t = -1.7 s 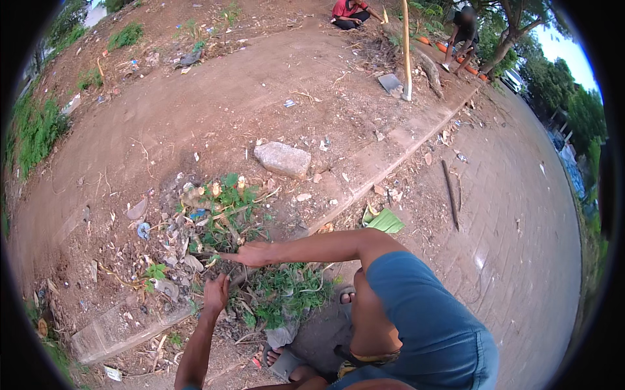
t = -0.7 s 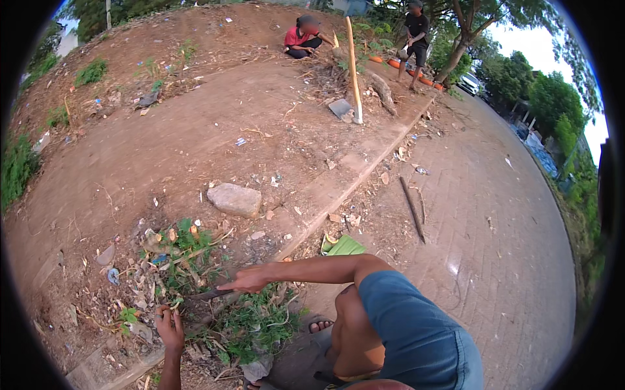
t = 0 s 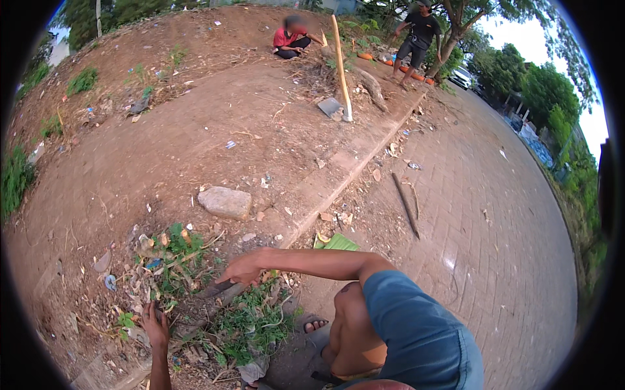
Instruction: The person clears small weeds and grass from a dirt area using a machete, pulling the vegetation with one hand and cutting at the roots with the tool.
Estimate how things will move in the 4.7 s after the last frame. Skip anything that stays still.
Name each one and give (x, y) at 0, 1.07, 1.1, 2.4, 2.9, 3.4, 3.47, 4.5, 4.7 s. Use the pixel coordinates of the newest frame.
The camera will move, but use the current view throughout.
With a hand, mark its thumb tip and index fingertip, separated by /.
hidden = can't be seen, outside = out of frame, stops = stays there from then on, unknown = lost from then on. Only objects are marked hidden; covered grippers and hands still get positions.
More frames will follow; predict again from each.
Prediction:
machete: (215, 289) (217, 252) (219, 256) (213, 242) (228, 300) (199, 255) (204, 264) (243, 246) (249, 245)
left hand: (162, 316)/(151, 303) (173, 326)/(172, 319) (169, 323)/(168, 316) (159, 311)/(151, 300) (162, 316)/(152, 306) (162, 312)/(152, 303) (162, 313)/(152, 305) (152, 293)/(149, 285) (156, 273)/(152, 261)
right hand: (241, 279)/(218, 282) (247, 252)/(225, 247) (248, 254)/(227, 250) (239, 243)/(226, 237) (252, 292)/(236, 290) (220, 258)/(206, 250) (224, 264)/(212, 258) (256, 243)/(257, 245) (261, 242)/(267, 244)

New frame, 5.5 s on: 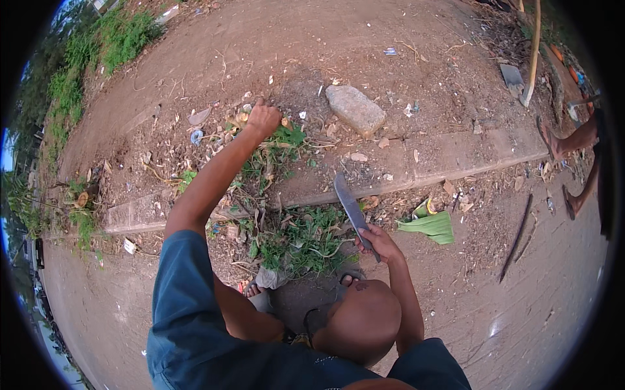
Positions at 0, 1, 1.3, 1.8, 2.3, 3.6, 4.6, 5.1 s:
machete: (353, 212) (278, 131) (283, 123) (275, 140) (275, 134) (266, 141) (274, 136) (276, 131)
left hand: (274, 120)/(271, 121) (261, 113)/(263, 97) (229, 95)/(229, 82) (217, 85)/(217, 77) (212, 84)/(217, 79) (203, 77)/(215, 75) (191, 78)/(205, 75) (187, 83)/(201, 80)
right hand: (361, 230)/(357, 233) (275, 155)/(291, 132) (274, 150)/(291, 131) (272, 171)/(288, 143) (268, 167)/(287, 142) (255, 150)/(279, 138) (264, 143)/(287, 139) (264, 141)/(291, 131)

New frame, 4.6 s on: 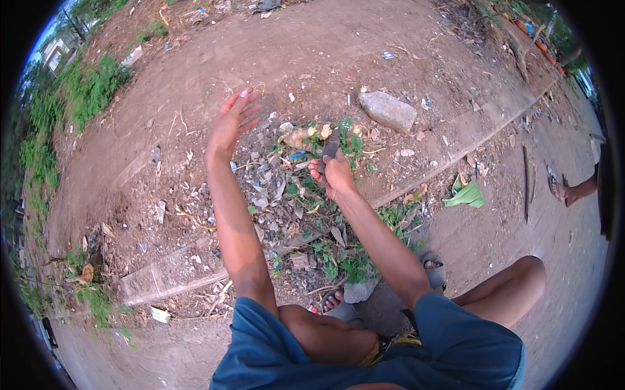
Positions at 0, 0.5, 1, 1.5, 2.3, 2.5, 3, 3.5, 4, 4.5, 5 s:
machete: (330, 149) (329, 144) (330, 147) (329, 146) (327, 146) (325, 147) (321, 148) (321, 149) (322, 155) (387, 169) (446, 220)
left hand: (245, 92)/(252, 90) (237, 98)/(245, 97) (238, 102)/(246, 100) (240, 102)/(247, 100) (238, 104)/(244, 102) (240, 104)/(247, 103) (241, 98)/(246, 98) (241, 102)/(243, 102) (253, 93)/(254, 94) (288, 113)/(289, 119) (316, 148)/(303, 143)
right hand: (326, 157)/(339, 151) (322, 156)/(341, 142) (322, 159)/(341, 148) (322, 162)/(340, 149) (318, 157)/(336, 149) (317, 157)/(334, 150) (314, 157)/(327, 152) (314, 158)/(327, 153) (318, 168)/(326, 158) (398, 182)/(383, 166) (465, 237)/(445, 204)

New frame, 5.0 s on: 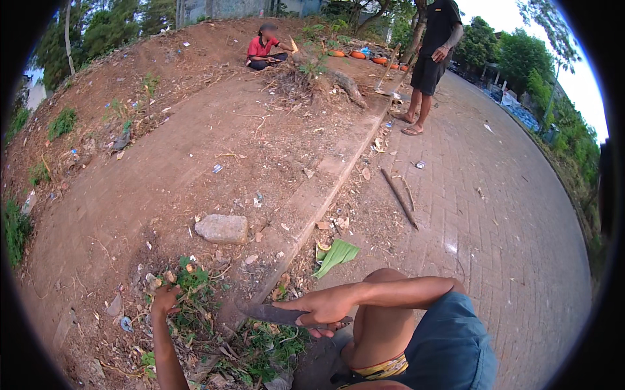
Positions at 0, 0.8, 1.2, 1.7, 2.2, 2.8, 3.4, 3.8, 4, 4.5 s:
machete: (279, 315) (266, 310) (268, 309) (268, 304) (277, 281) (268, 276) (275, 264) (272, 272) (275, 272) (260, 295)
left hand: (178, 287)/(170, 285) (175, 286)/(176, 288) (177, 292)/(172, 294) (199, 285)/(198, 291) (199, 271)/(195, 270) (185, 267)/(183, 265) (189, 278)/(182, 272) (201, 288)/(193, 281) (200, 289)/(193, 284) (198, 289)/(196, 287)
right hand: (305, 320)/(275, 302) (290, 319)/(264, 296) (291, 318)/(267, 294) (295, 315)/(274, 288) (305, 296)/(285, 265) (296, 289)/(274, 259) (300, 278)/(281, 249) (298, 286)/(281, 258) (298, 287)/(279, 258) (290, 304)/(271, 287)

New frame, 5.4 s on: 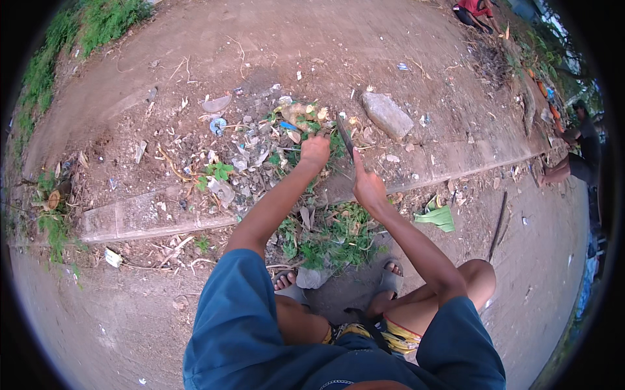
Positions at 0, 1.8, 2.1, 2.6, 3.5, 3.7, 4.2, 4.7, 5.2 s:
machete: (348, 141) (336, 132) (338, 118) (345, 150) (346, 148) (338, 130) (345, 178) (354, 163) (388, 184)
small handful of green weeds: (326, 135) (324, 138) (324, 134) (325, 135) (324, 135) (323, 135) (323, 138) (330, 150) (349, 185)
left hand: (324, 145)/(324, 140) (324, 150)/(323, 149) (324, 146)/(325, 143) (324, 145)/(325, 144) (321, 148)/(323, 142) (320, 147)/(321, 142) (321, 142)/(320, 140) (329, 154)/(328, 150) (345, 190)/(340, 186)
right hand: (361, 183)/(359, 149) (341, 159)/(345, 133) (346, 154)/(349, 126) (359, 178)/(356, 150) (355, 180)/(357, 153) (346, 171)/(350, 144) (353, 203)/(355, 181) (364, 191)/(364, 168) (403, 211)/(398, 182)

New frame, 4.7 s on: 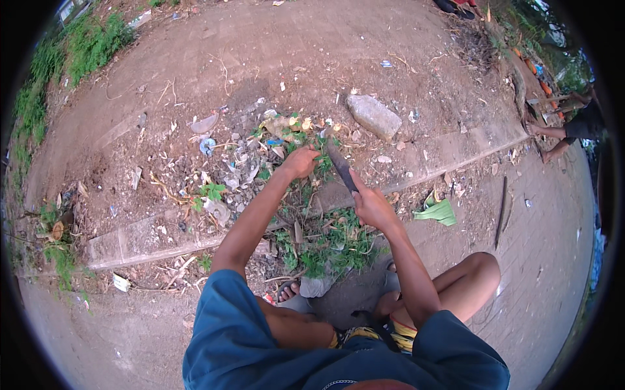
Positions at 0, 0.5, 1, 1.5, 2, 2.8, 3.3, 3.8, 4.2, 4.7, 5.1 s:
machete: (343, 170) (379, 188) (430, 160) (444, 172) (450, 175) (454, 186) (451, 177) (413, 188) (340, 149) (322, 129) (325, 126)
small handful of green weeds: (320, 158) (342, 191) hidden hidden hidden hidden hidden hidden hidden hidden hidden
left hand: (319, 162)/(318, 158) (338, 197)/(333, 194) (306, 152)/(307, 138) (311, 143)/(306, 135) (312, 142)/(307, 136) (319, 148)/(315, 147) (316, 149)/(315, 147) (306, 150)/(303, 150) (306, 158)/(306, 156) (311, 155)/(310, 156) (309, 164)/(308, 167)
right hand: (356, 197)/(355, 173) (396, 213)/(389, 185) (440, 196)/(441, 163) (454, 212)/(453, 178) (460, 214)/(462, 181) (465, 218)/(464, 186) (467, 212)/(465, 181) (437, 224)/(428, 190) (371, 193)/(358, 158) (334, 167)/(335, 136) (333, 169)/(335, 139)

